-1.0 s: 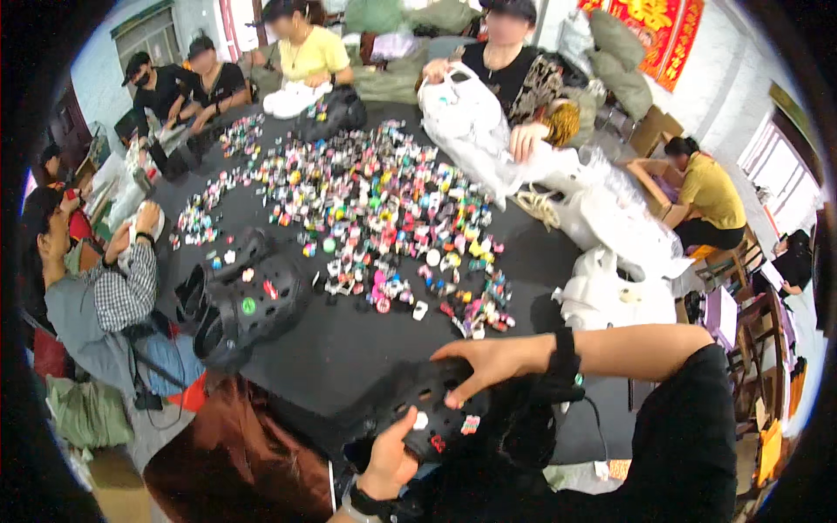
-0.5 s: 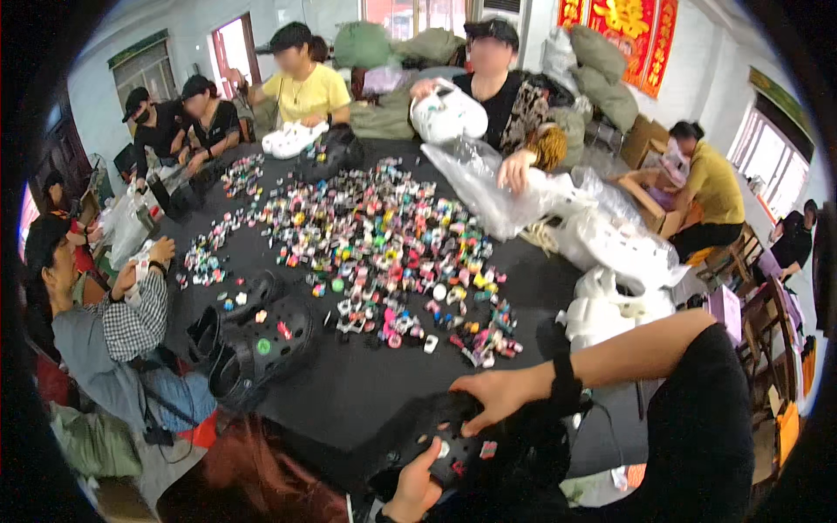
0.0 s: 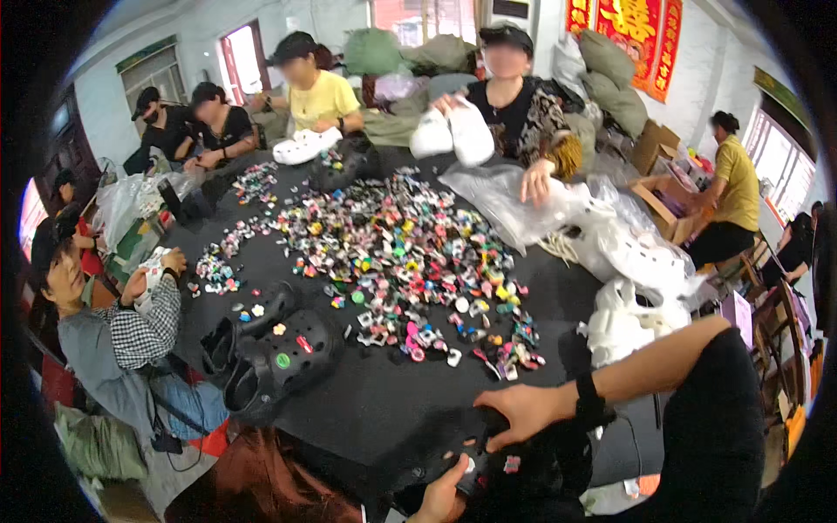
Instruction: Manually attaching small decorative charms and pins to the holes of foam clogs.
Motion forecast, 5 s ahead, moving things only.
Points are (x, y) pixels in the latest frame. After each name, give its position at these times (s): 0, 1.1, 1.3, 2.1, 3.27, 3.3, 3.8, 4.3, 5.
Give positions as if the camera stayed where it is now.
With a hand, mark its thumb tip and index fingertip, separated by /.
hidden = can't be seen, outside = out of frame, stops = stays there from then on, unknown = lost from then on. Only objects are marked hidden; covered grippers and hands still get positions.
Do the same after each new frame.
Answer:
black clog with red glasses charm: (451, 464) (450, 462) (451, 460) (452, 461) (461, 462) (461, 461) (461, 464) (460, 464) (466, 453)
left hand: (453, 459)/(468, 449) (461, 458)/(480, 454) (462, 461)/(482, 457) (467, 468)/(472, 446) (479, 480)/(485, 443) (479, 481)/(485, 443) (476, 487)/(484, 451) (477, 486)/(478, 461) (465, 461)/(471, 436)
right hand: (491, 453)/(477, 409) (492, 453)/(473, 406) (494, 451)/(479, 406) (496, 446)/(474, 398) (501, 462)/(482, 410) (502, 463)/(482, 410) (502, 460)/(484, 416) (498, 460)/(481, 413) (554, 427)/(517, 363)

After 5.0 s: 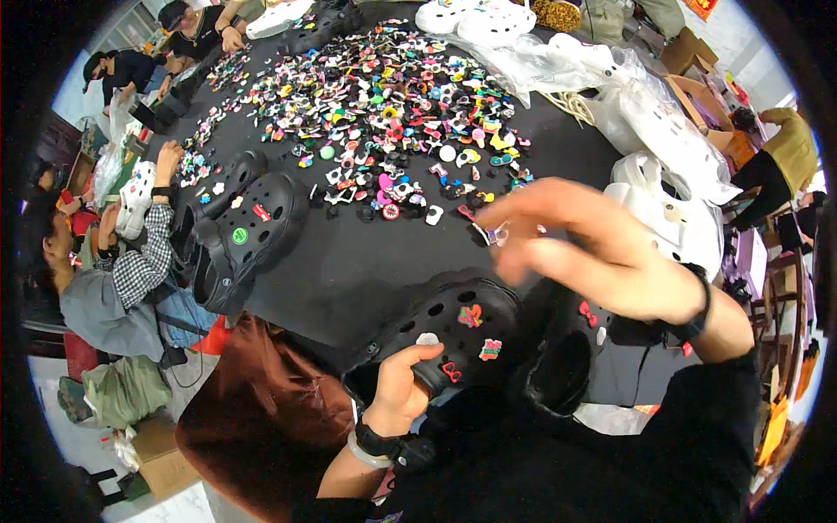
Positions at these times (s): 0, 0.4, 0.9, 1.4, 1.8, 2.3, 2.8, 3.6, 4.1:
black clog with red glasses charm: (442, 337) (439, 338) (439, 321) (433, 321) (425, 322) (405, 339) (433, 334) (427, 335) (449, 342)
black clog with red bow charm: (573, 343) (573, 343) (573, 343) (573, 343) (575, 329) (554, 265) (559, 268) (575, 301) (567, 244)
left hand: (438, 349)/(450, 315) (426, 344)/(436, 319) (414, 334)/(426, 320) (410, 325)/(423, 308) (393, 332)/(406, 304) (375, 355)/(390, 328) (403, 347)/(417, 326) (392, 348)/(410, 321) (425, 347)/(442, 321)
right hand: (538, 331)/(496, 223) (666, 300)/(677, 213) (654, 307)/(669, 246) (663, 414)/(692, 353) (566, 407)/(559, 401) (587, 342)/(589, 340) (582, 348)/(578, 343) (622, 368)/(616, 362) (613, 305)/(599, 293)

